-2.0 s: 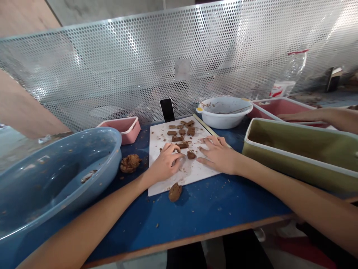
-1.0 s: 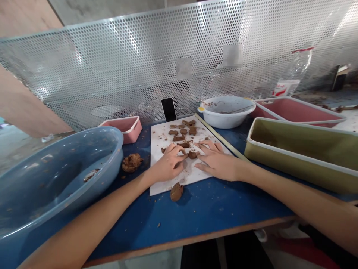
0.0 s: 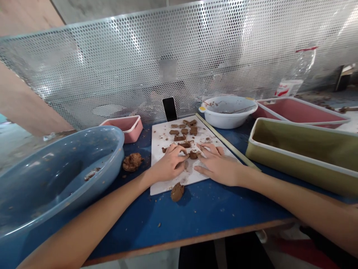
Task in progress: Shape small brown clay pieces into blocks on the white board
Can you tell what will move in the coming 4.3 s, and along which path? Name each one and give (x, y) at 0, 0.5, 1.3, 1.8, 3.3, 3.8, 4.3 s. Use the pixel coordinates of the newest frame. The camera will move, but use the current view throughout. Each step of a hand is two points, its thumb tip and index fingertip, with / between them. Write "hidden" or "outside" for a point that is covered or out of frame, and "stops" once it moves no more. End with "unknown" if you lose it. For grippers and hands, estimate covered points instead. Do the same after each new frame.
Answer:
right hand: (194, 169)/(196, 163) (193, 169)/(198, 169) (194, 160)/(194, 155) (193, 158)/(193, 155) (198, 155)/(194, 156) stops

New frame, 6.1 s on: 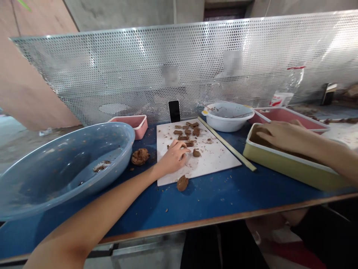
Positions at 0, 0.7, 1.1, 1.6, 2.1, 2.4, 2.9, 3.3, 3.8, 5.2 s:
right hand: (255, 129)/(254, 132) (197, 151)/(195, 153) (197, 150)/(195, 153) (196, 150)/(196, 153) (196, 149)/(195, 153) (196, 149)/(195, 153) (195, 149)/(194, 152) (195, 148)/(194, 151) (196, 148)/(203, 152) (195, 147)/(197, 152)

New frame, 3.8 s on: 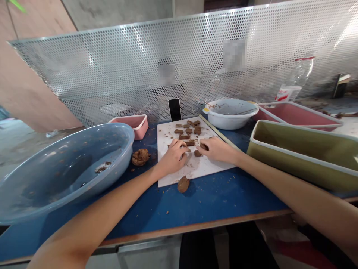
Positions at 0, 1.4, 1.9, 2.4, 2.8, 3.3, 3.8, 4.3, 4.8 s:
right hand: (197, 148)/(204, 152) (196, 146)/(198, 151) (197, 146)/(197, 150) (198, 148)/(196, 149) (196, 148)/(197, 151) (196, 149)/(197, 151) (196, 149)/(197, 152) stops

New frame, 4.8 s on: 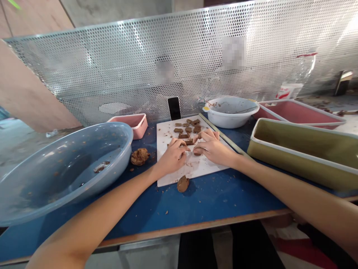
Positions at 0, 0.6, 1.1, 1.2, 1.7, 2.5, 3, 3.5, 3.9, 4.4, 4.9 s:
left hand: (185, 153)/(191, 153) (184, 153)/(192, 153) (184, 153)/(191, 153) (184, 153)/(192, 153) (184, 152)/(191, 153) (189, 150)/(191, 153) (194, 146)/(192, 150) stops
right hand: (195, 148)/(194, 153) (196, 145)/(195, 151) (195, 146)/(195, 150) (195, 146)/(195, 150) (194, 147)/(194, 149) (195, 150)/(192, 144) (194, 149)/(189, 142) (192, 150)/(191, 146) stops

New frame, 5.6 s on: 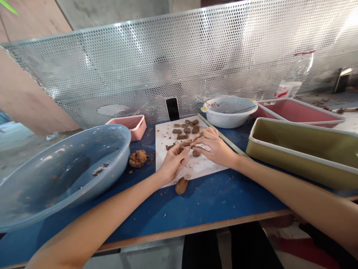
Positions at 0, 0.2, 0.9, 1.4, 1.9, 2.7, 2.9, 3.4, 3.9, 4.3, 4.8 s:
left hand: (192, 147)/(191, 145) (191, 147)/(190, 147) (188, 149)/(189, 149) (187, 150)/(189, 149) (187, 151)/(189, 149) (187, 150)/(189, 149) (189, 150)/(190, 149) (196, 151)/(196, 152) (192, 147)/(189, 156) stops
right hand: (194, 146)/(191, 147) (195, 145)/(198, 148) (194, 147)/(195, 147) (193, 148)/(196, 153) (192, 150)/(195, 153) (192, 151)/(193, 152) (191, 153)/(194, 153) (192, 151)/(192, 150) (193, 150)/(191, 149) (192, 151)/(193, 151) (192, 152)/(194, 151)

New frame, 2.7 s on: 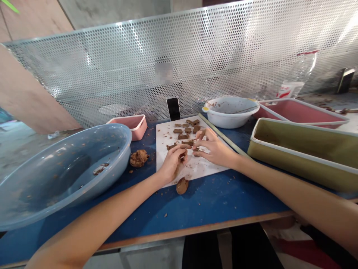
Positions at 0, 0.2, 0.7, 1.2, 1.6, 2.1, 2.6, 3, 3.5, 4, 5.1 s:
left hand: (187, 150)/(189, 149) (190, 150)/(191, 149) (197, 151)/(196, 152) (193, 147)/(189, 156) (192, 146)/(189, 157) (191, 147)/(188, 156) (190, 148)/(191, 149) (186, 150)/(189, 147) (186, 151)/(189, 149) stops
right hand: (193, 151)/(194, 152) (192, 153)/(194, 153) (193, 151)/(193, 150) (194, 150)/(192, 149) (193, 151)/(194, 151) (193, 152)/(194, 151) (195, 147)/(193, 147) (199, 147)/(196, 149) (197, 149)/(195, 150) (198, 148)/(195, 151) (199, 147)/(194, 147)

